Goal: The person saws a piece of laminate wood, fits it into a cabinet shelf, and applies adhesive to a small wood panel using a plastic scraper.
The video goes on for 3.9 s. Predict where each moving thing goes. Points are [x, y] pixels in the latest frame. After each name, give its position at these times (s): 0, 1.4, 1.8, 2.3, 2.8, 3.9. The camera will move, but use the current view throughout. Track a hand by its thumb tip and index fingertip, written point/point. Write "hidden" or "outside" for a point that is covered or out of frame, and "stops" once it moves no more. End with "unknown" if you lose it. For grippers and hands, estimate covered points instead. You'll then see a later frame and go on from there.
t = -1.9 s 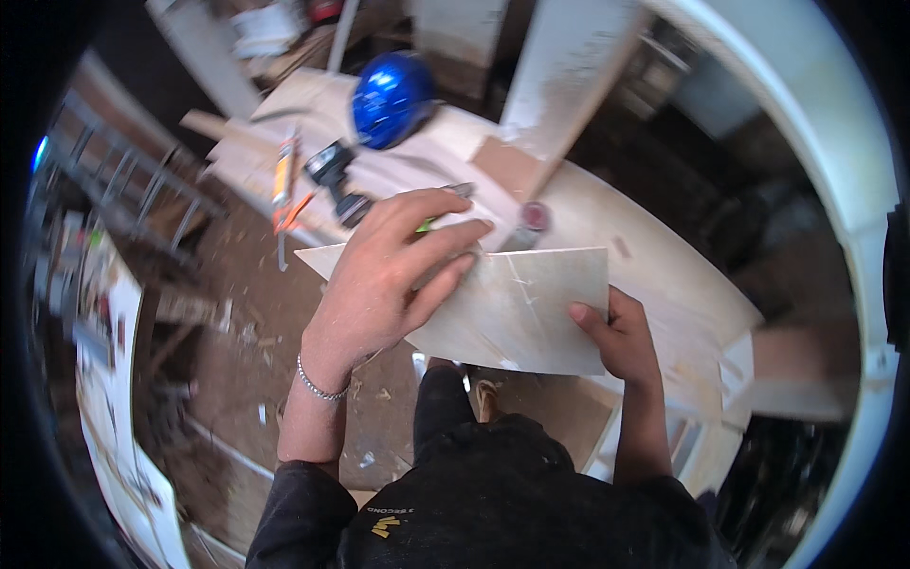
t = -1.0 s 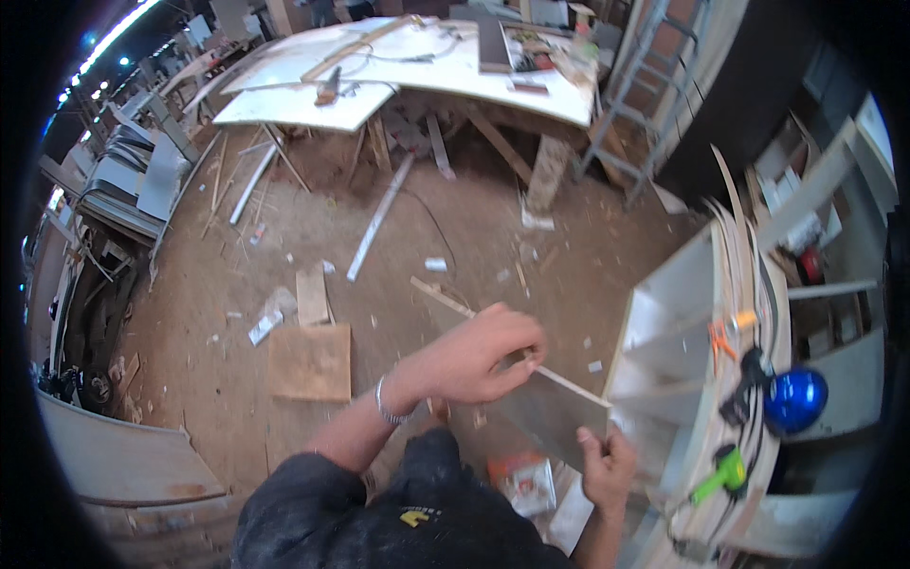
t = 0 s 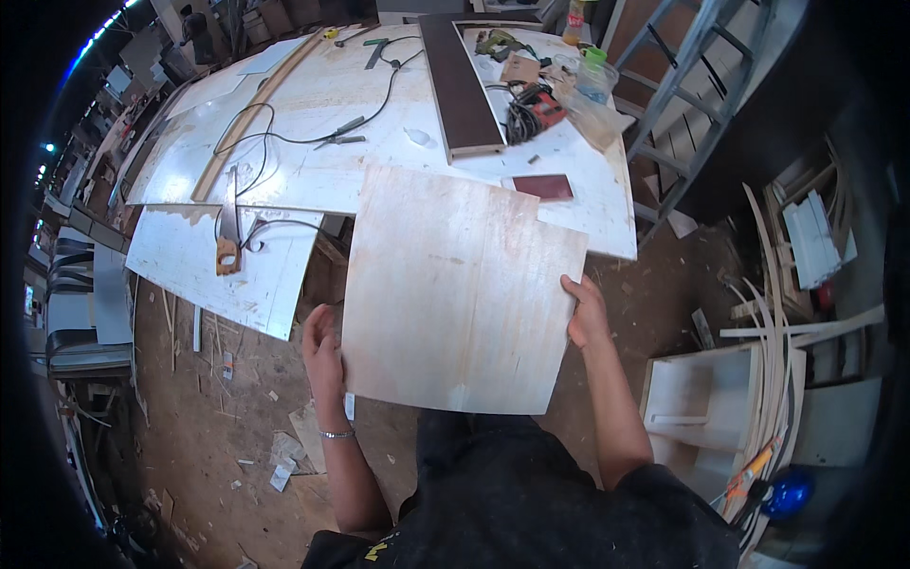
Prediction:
notched plywood panel: [458, 292] [335, 160] [368, 192] [432, 156] [464, 178] [464, 154]
plastic glue bottle with red label: [574, 20] [578, 24] [568, 23] outside outside [444, 107]
glue-stained plastic scraper: hidden hidden hidden outside outside [469, 33]
left hand: [325, 327]/[322, 309] [343, 171]/[348, 172] [351, 170]/[360, 173] [367, 164]/[375, 167] [378, 165]/[382, 172] [462, 102]/[435, 58]
right hand: [563, 276]/[557, 266] [578, 9]/[595, 10] [562, 5]/outside outside outside [582, 78]/[611, 43]

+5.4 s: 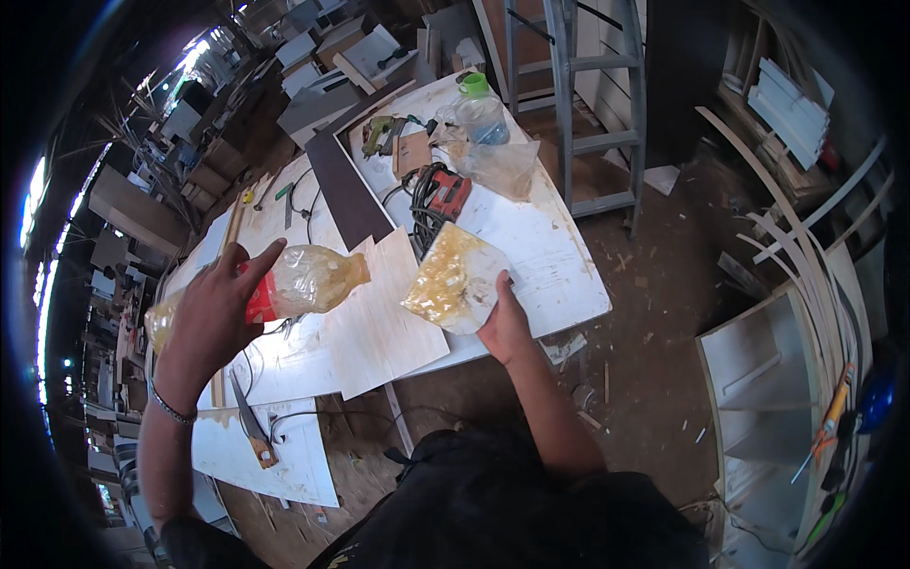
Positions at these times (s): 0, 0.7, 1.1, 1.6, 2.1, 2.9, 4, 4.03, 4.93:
plastic glue bottle with red label: [256, 294] [240, 288] [235, 292] [215, 312] [192, 332] [253, 370] [264, 348] stops
glue-stained plastic scraper: [455, 279] [408, 295] [388, 303] [367, 301] [345, 324] [301, 280] [375, 288] [376, 288] [390, 304]
left hand: [252, 324]/[276, 243] [262, 295]/[303, 244] [242, 288]/[292, 244] [222, 311]/[266, 266] [185, 329]/[219, 279] [289, 381]/[267, 348] [301, 354]/[283, 350] [301, 354]/[283, 350] [352, 333]/[345, 338]
right hand: [499, 272]/[476, 262] [427, 310]/[419, 281] [401, 319]/[393, 295] [377, 318]/[368, 295] [357, 334]/[349, 312] [309, 290]/[314, 265] [372, 291]/[389, 275] [375, 291]/[392, 275] [389, 298]/[398, 290]

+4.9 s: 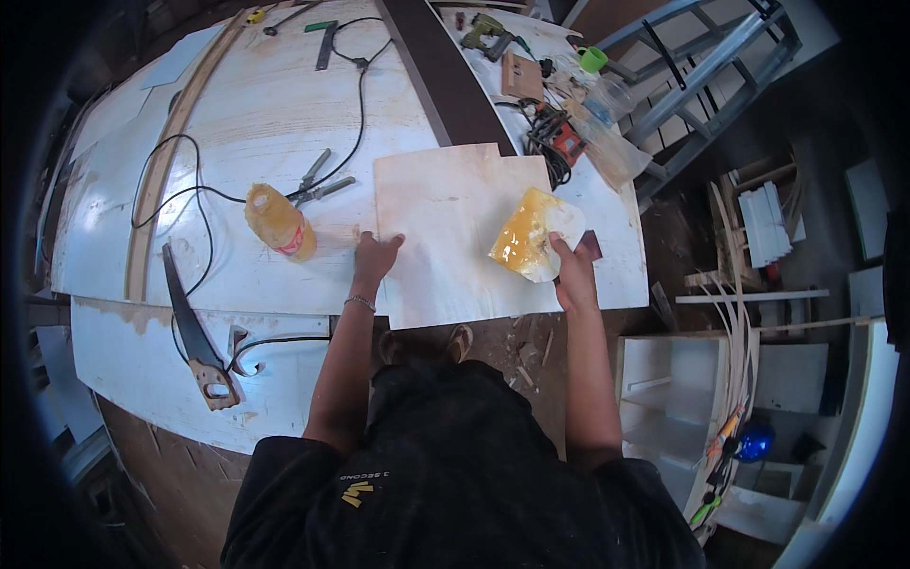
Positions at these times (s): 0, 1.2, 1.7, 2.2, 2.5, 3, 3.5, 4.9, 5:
notched plywood panel: [464, 236] [465, 252] [472, 250] [478, 245] [469, 229] [446, 228] [461, 226] stops
glue-stained plastic scraper: [536, 236] [492, 202] [363, 153] [441, 188] [375, 184] [451, 182] [388, 196] [381, 273] [410, 208]
left hand: [400, 236]/[371, 236] [440, 268]/[437, 253] [449, 254]/[440, 238] [448, 285]/[442, 259] [431, 262]/[429, 242] [411, 301]/[412, 288] [463, 264]/[457, 253] [451, 272]/[441, 259] [440, 275]/[432, 264]
right hand: [552, 234]/[546, 225] [493, 201]/[499, 200] [376, 152]/[384, 154] [451, 194]/[456, 187] [389, 187]/[393, 179] [452, 185]/[461, 181] [392, 191]/[393, 188] [414, 278]/[400, 269] [432, 218]/[419, 207]

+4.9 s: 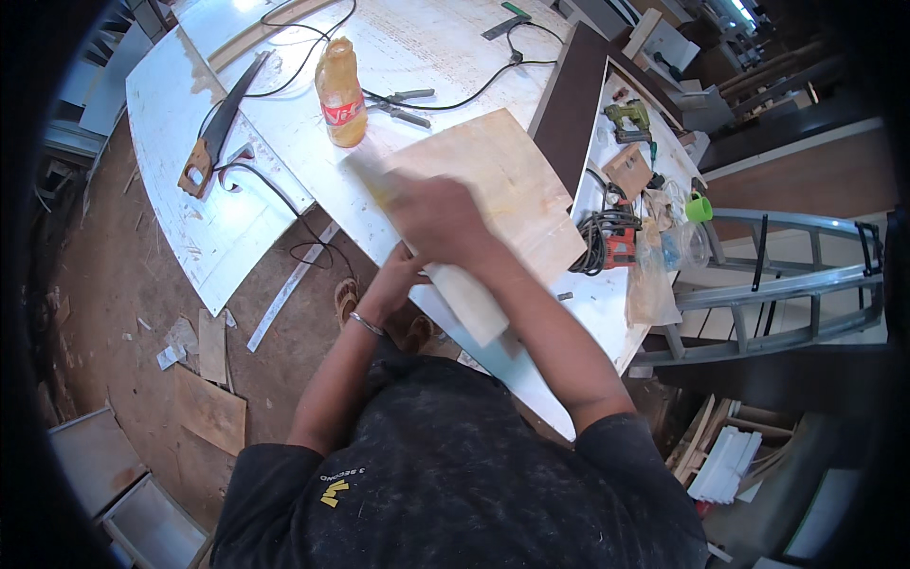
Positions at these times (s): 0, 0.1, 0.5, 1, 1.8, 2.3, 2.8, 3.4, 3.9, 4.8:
notched plywood panel: [476, 216] [470, 217] [463, 215] [516, 223] [496, 248] [491, 246] [494, 236] [494, 237] [485, 236] [496, 247]
glue-stained plastic scraper: [375, 182] [445, 160] [486, 167] [368, 190] [468, 228] [523, 208] [406, 174] [429, 113] [432, 233] [447, 155]
left hand: [434, 253]/[438, 240] [423, 248]/[427, 237] [447, 273]/[442, 258] [461, 284]/[461, 266] [406, 294]/[412, 287] [420, 280]/[422, 272] [449, 286]/[450, 283] [433, 235]/[441, 220] [434, 265]/[436, 252] [432, 257]/[433, 242]
right hand: [393, 208]/[392, 197] [453, 181]/[453, 169] [491, 171]/[494, 168] [393, 213]/[389, 205] [469, 254]/[465, 224] [525, 220]/[530, 213] [421, 194]/[424, 193] [450, 133]/[452, 122] [450, 264]/[448, 238] [458, 157]/[459, 151]

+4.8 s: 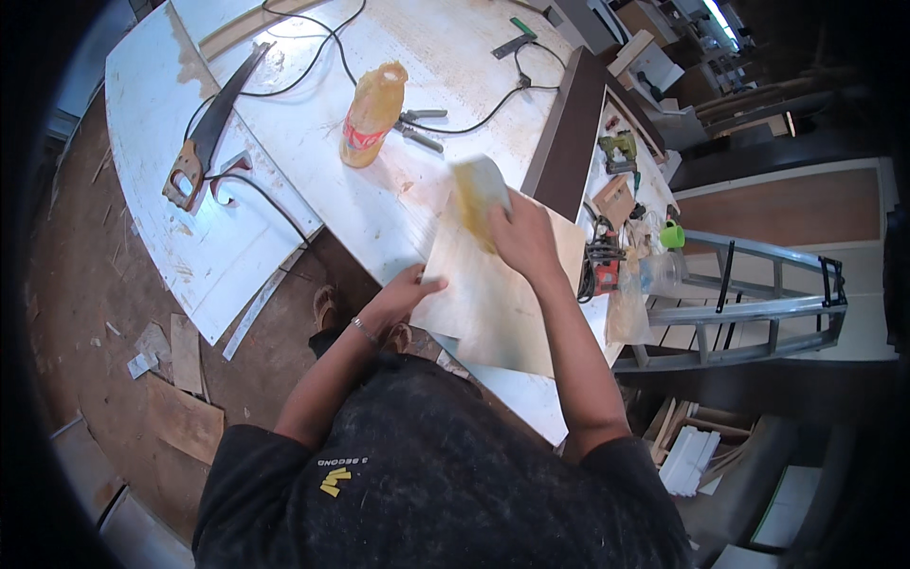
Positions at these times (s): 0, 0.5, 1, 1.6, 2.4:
notched plywood panel: [505, 282] [505, 272] [494, 258] [488, 255] [497, 261]
glue-stained plastic scraper: [479, 201] [409, 214] [525, 218] [536, 235] [388, 219]
left hand: [447, 290]/[441, 271] [444, 301]/[441, 276] [420, 281]/[421, 270] [445, 299]/[423, 267] [448, 296]/[443, 271]
right hand: [493, 207]/[488, 195] [423, 222]/[425, 217] [537, 225]/[533, 214] [541, 256]/[544, 241] [411, 227]/[409, 220]

